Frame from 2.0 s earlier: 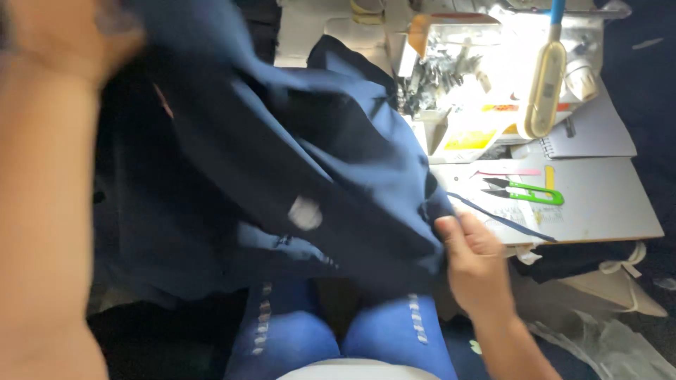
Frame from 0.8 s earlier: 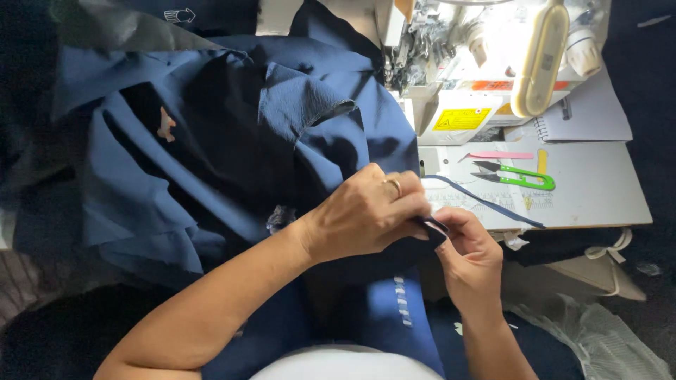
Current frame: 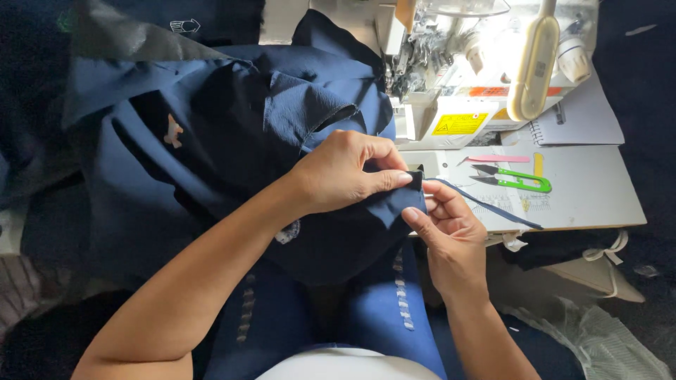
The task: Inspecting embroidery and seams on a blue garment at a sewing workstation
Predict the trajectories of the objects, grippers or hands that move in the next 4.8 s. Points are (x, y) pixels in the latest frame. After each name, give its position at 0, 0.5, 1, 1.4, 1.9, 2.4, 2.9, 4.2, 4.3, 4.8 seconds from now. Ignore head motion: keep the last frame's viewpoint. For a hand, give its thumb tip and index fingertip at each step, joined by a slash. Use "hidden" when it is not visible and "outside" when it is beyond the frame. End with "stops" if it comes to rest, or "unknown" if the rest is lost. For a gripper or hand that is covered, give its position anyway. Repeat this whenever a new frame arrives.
navy garment with peach embroidery: (248, 153) (247, 154) (245, 156) (245, 157) (218, 144) (232, 131) (232, 129) (240, 142) stops
left hand: (407, 181)/(407, 177) (403, 178)/(406, 168) (405, 169)/(407, 166) (405, 167)/(405, 165) (374, 131)/(377, 135) (394, 124)/(386, 118) (392, 125)/(381, 115) (395, 149)/(397, 118) (393, 147)/(397, 118) (390, 137)/(395, 111)
right hand: (410, 210)/(423, 185) (411, 208)/(426, 177) (420, 199)/(433, 173) (423, 196)/(434, 171) (396, 161)/(396, 154) (398, 159)/(418, 138) (393, 153)/(400, 119) (395, 145)/(400, 106) (398, 147)/(407, 108) (406, 155)/(422, 127)

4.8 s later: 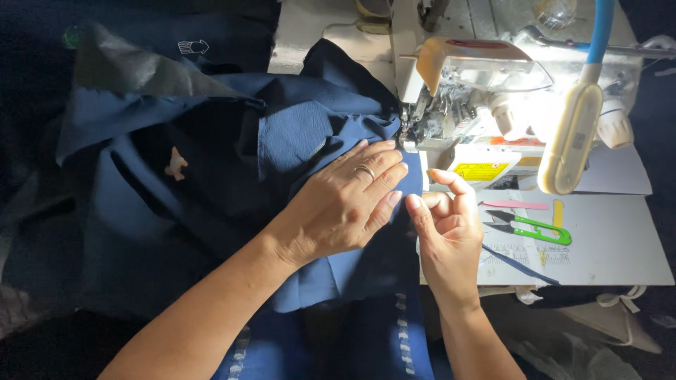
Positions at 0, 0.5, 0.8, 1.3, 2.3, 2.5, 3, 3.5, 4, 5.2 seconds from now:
navy garment with peach embroidery: (243, 179) (242, 178) (243, 176) (245, 174) (250, 199) (253, 202) (255, 201) (256, 205) (254, 206) (253, 217)
left hand: (401, 194)/(408, 164) (399, 187)/(404, 163) (399, 187)/(404, 162) (401, 181)/(405, 153) (353, 309)/(371, 293) (356, 314)/(373, 298) (382, 334)/(393, 333) (386, 341)/(395, 337) (388, 347)/(395, 334) (396, 298)/(415, 280)
right hand: (416, 202)/(435, 173) (413, 199)/(437, 169) (413, 198)/(438, 169) (415, 190)/(441, 166) (389, 299)/(384, 274) (389, 295)/(388, 295) (394, 328)/(393, 305) (396, 338)/(398, 299) (405, 336)/(402, 301) (408, 360)/(404, 358)

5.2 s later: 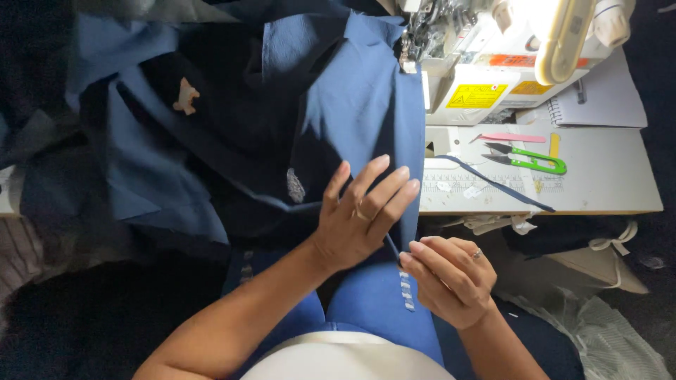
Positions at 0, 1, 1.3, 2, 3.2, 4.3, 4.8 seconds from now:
navy garment with peach embroidery: (259, 127) (260, 113) (260, 104) (258, 88) (242, 72) (273, 131) (206, 87)
green thread snips: (526, 158) (526, 158) (526, 158) (526, 158) (526, 158) (518, 161) (449, 147)
left hand: (396, 202)/(413, 185) (369, 200)/(389, 187) (374, 197)/(388, 185) (381, 141)/(393, 136) (359, 90)/(393, 93) (380, 27)/(378, 22) (316, 18)/(322, 30)
right hand: (407, 260)/(404, 257) (402, 258)/(396, 252) (404, 256)/(396, 248) (416, 205)/(403, 201) (434, 100)/(418, 100) (529, 163)/(519, 149) (431, 151)/(454, 117)

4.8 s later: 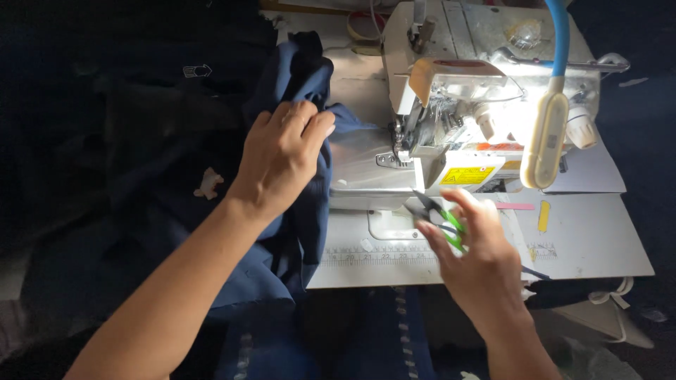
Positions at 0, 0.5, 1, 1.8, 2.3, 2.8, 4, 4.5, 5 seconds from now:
navy garment with peach embroidery: (217, 179) (207, 201) (162, 228) (132, 363) outside hidden hidden hidden hidden
green thread snips: (444, 222) (405, 166) (520, 237) (520, 237) (520, 237) (520, 237) (520, 237) hidden hidden
left hand: (318, 116)/(323, 126) (314, 170)/(326, 153) (219, 330)/(237, 293) outside outside (278, 230)/(279, 215) outside outside outside
right hand: (428, 227)/(447, 195) (399, 171)/(401, 154) (449, 222)/(445, 204) (382, 258)/(339, 187) outside outside unknown

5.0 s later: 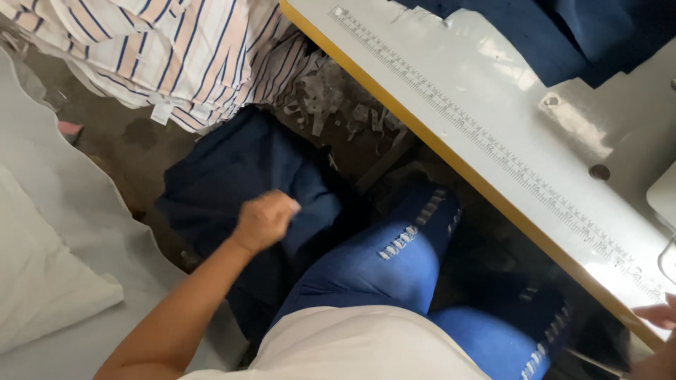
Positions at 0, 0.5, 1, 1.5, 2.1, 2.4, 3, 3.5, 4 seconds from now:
navy garment piece: (248, 195) (262, 198) (260, 187) (259, 186) (260, 188) (255, 189) (251, 196) (264, 217) (534, 302)
left hand: (289, 209)/(297, 211) (286, 169)/(271, 154) (247, 145)/(251, 147) (254, 148)/(253, 149) (239, 135)/(244, 134) (250, 145)/(246, 152) (310, 190)/(307, 187) (376, 211)/(397, 207) (399, 195)/(410, 175)
right hand: outside/(668, 299) outside/(655, 315) (652, 312)/(626, 297) (610, 289)/(588, 292) (590, 283)/(568, 277) (574, 278)/(552, 272) (564, 292)/(542, 287) (479, 281)/(478, 247) outside

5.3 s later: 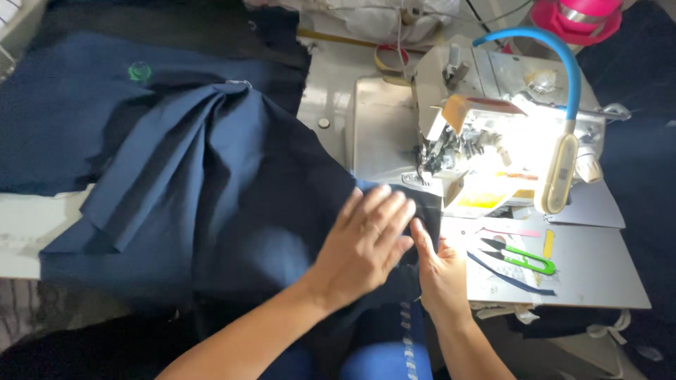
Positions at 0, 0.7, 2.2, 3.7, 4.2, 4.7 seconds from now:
navy garment piece: (243, 206) (248, 200) (270, 236) (262, 238) (259, 237) (250, 235)
left hand: (407, 239)/(411, 206) (411, 222)/(411, 190) (229, 196)/(216, 208) (228, 192)/(218, 203) (227, 192)/(212, 203) (219, 187)/(207, 200)
right hand: (413, 226)/(405, 226) (416, 239)/(411, 225) (163, 140)/(162, 140) (134, 123)/(132, 121) (159, 110)/(149, 111) (149, 101)/(145, 98)

